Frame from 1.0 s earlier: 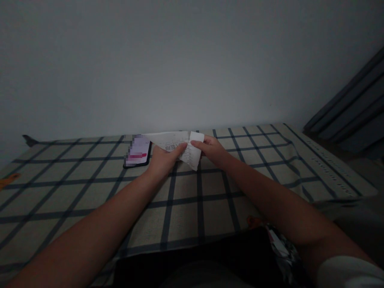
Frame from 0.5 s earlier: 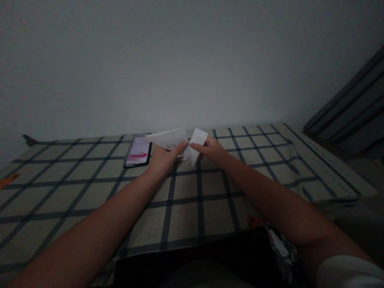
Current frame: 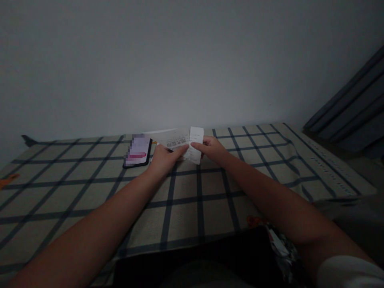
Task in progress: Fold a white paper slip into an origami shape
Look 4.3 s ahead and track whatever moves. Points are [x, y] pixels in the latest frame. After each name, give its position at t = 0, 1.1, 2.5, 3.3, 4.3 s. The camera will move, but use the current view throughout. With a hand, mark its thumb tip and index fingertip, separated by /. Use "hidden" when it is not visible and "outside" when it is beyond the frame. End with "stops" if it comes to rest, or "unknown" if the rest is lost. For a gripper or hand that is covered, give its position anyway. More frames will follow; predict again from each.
white printed paper sheet: [171, 138] [170, 138] [169, 133] [165, 131] [162, 126]
narrow white paper strip: [195, 144] [197, 140] [194, 134] [195, 132] [202, 134]
left hand: [189, 146]/[186, 140] [188, 148]/[186, 142] [188, 149]/[185, 152] [188, 146]/[186, 152] [187, 146]/[184, 149]

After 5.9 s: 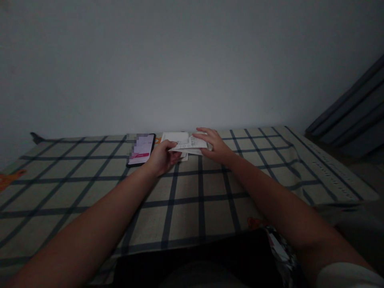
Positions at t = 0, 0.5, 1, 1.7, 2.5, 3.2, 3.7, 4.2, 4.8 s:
white printed paper sheet: [191, 145] [191, 150] [187, 146] [182, 150] [189, 154] [193, 154] [194, 154] [194, 157] [194, 159]
left hand: [177, 146]/[176, 150] [186, 142]/[187, 141] [182, 139]/[182, 136] [182, 143]/[184, 139] [192, 151]/[193, 154] [194, 157]/[195, 160] [196, 155]/[197, 161] [195, 156]/[194, 158] [193, 159]/[191, 161]
right hand: [200, 147]/[193, 136] [197, 145]/[200, 149] [198, 141]/[201, 126] [194, 160]/[186, 154] [190, 157]/[201, 155] [195, 145]/[195, 148] [195, 145]/[196, 148] [194, 146]/[195, 151] [192, 149]/[194, 153]

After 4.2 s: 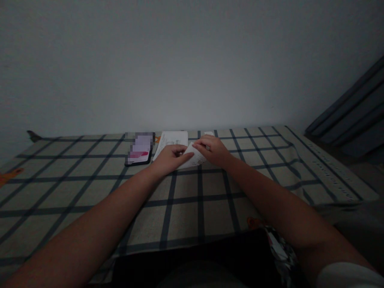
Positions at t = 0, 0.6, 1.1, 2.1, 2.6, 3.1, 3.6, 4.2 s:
white printed paper sheet: [194, 156] [193, 159] [184, 141] [189, 149] [191, 151] stops
left hand: [194, 155]/[194, 157] [193, 158]/[191, 160] [181, 140]/[180, 144] [190, 148]/[187, 151] [192, 152]/[186, 157] [191, 154]/[188, 157] stops
right hand: [193, 145]/[194, 150] [192, 148]/[194, 152] [200, 135]/[198, 137] [193, 144]/[198, 150] [195, 142]/[201, 149] [197, 139]/[200, 146] [199, 137]/[197, 142] [203, 131]/[200, 133]

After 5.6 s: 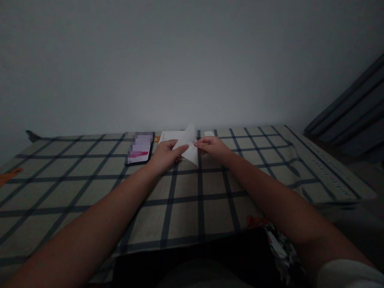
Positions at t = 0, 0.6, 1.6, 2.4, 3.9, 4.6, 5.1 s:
left hand: [189, 147]/[186, 152] [189, 148]/[187, 150] [190, 148]/[187, 154] [188, 146]/[185, 153] [189, 145]/[186, 152] [188, 144]/[186, 147] [184, 142]/[187, 142]
right hand: [193, 145]/[195, 148] [193, 146]/[196, 149] [194, 145]/[195, 149] [196, 143]/[198, 148] [196, 145]/[199, 145] [197, 143]/[202, 144] [198, 139]/[200, 141]

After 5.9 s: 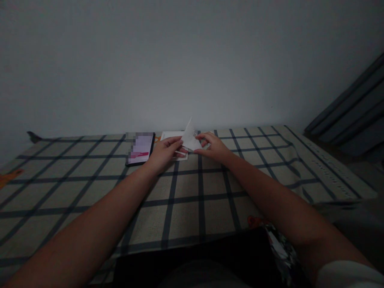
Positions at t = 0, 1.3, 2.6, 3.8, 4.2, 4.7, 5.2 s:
left hand: [184, 143]/[186, 139] [175, 140]/[176, 133] unknown
right hand: [194, 153]/[195, 140] [202, 141]/[203, 132] [200, 145]/[195, 141] [200, 141]/[201, 127] [195, 146]/[195, 145] [195, 148]/[198, 150] [196, 142]/[199, 145]

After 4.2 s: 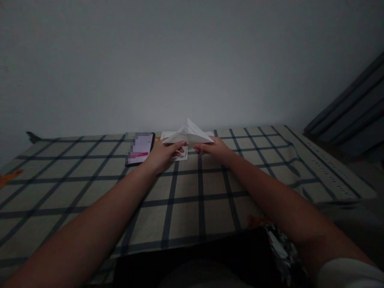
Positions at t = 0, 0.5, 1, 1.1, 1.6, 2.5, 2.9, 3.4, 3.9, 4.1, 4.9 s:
white printed paper sheet: [188, 134] [191, 138] [191, 132] [191, 133] [190, 135] [191, 136] [191, 139] [191, 140] [191, 142] [191, 144] [188, 142]
left hand: [187, 142]/[184, 143] [189, 148]/[186, 148] [189, 145]/[186, 143] [190, 146]/[186, 145] [190, 146]/[186, 150] [190, 147]/[187, 150] [190, 149]/[188, 150] [191, 151]/[189, 151] [190, 154]/[192, 149] [191, 156]/[193, 151] [192, 148]/[190, 148]
right hand: [195, 146]/[195, 145] [195, 147]/[198, 149] [197, 142]/[199, 145] [196, 143]/[198, 146] [194, 147]/[197, 148] [194, 149]/[195, 149] [193, 150]/[193, 149] [192, 151]/[191, 150] [192, 154]/[190, 151] [193, 156]/[189, 151] [193, 153]/[194, 153]

